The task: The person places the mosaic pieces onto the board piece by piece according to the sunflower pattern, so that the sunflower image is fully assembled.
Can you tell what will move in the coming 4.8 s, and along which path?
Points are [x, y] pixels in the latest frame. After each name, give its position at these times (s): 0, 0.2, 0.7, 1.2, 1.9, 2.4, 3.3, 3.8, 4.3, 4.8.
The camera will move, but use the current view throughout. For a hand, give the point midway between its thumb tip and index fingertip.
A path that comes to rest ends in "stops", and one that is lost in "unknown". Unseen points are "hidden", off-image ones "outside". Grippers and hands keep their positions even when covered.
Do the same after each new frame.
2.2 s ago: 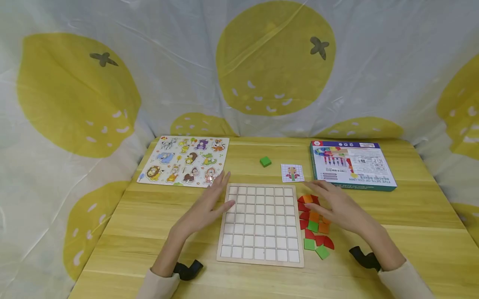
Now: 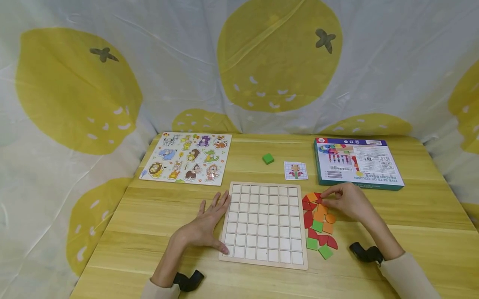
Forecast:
red triangle tile: [319, 201] [319, 201] [320, 202] [323, 203] [326, 205] [330, 203] [331, 204] [328, 201] [283, 199] [274, 200]
right hand: [317, 201] [317, 201] [316, 200] [321, 201] [323, 206] [326, 203] [327, 205] [324, 202] [279, 200] [270, 200]

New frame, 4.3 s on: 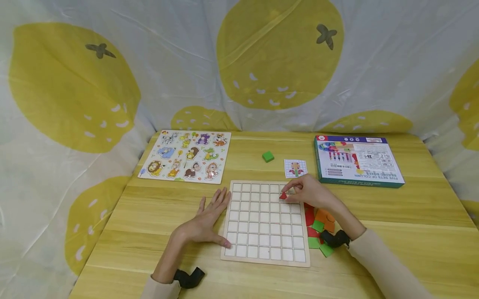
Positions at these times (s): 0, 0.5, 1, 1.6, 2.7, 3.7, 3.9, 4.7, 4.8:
orange square tile: hidden hidden hidden hidden [312, 194] [315, 193] [314, 193] [267, 197] [267, 197]
right hand: [280, 198] [271, 199] [270, 199] [274, 196] [308, 194] [312, 196] [309, 196] [263, 200] [262, 200]

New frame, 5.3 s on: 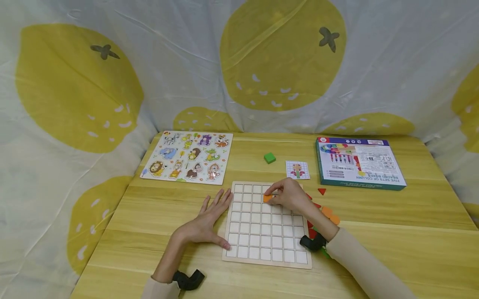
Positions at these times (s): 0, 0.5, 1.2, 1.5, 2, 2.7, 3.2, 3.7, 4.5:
red triangle tile: [322, 191] [322, 191] [322, 191] [322, 191] [322, 192] [321, 196] [320, 194] [282, 193] [257, 197]
right hand: [261, 200] [262, 199] [281, 194] [308, 193] [318, 193] [317, 197] [315, 196] [278, 196] [251, 198]

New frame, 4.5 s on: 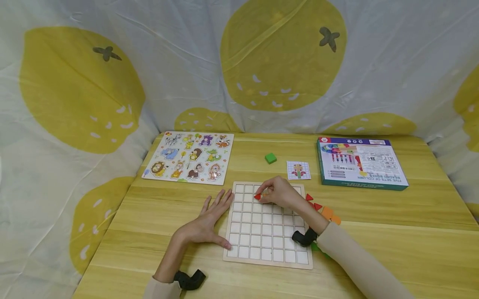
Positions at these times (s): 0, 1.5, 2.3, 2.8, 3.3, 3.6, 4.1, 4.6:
orange square tile: [328, 213] [328, 213] [328, 213] [329, 210] [326, 206] [325, 204] [326, 205] [293, 205]
right hand: [252, 199] [270, 193] [316, 205] [321, 207] [323, 205] [321, 204] [324, 206] [292, 207]

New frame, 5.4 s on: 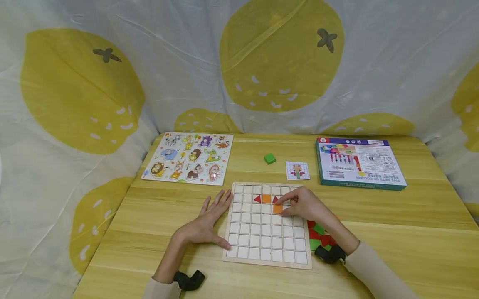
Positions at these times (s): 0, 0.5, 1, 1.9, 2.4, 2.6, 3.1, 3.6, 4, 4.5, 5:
orange round tile: [335, 220] [335, 220] [335, 220] [333, 214] [332, 213] [327, 208] [276, 207] [269, 208] stops
right hand: [273, 210] [272, 209] [303, 203] [328, 216] [327, 214] [321, 210] [272, 209] [263, 209] [262, 209] [260, 207] [304, 208]

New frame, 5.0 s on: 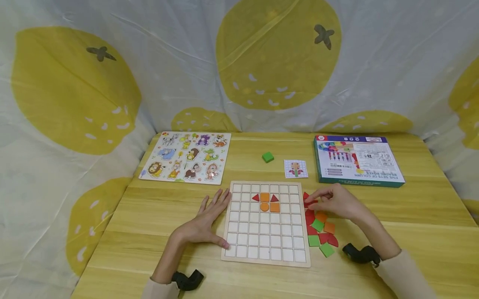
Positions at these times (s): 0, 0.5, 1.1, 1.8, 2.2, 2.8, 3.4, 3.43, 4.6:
orange square tile: [321, 218] [322, 208] [321, 204] [261, 206] [257, 205] stops
right hand: [302, 206] [318, 208] [318, 205] [259, 208] [254, 207] [250, 208] [268, 202] [272, 202] [311, 207]

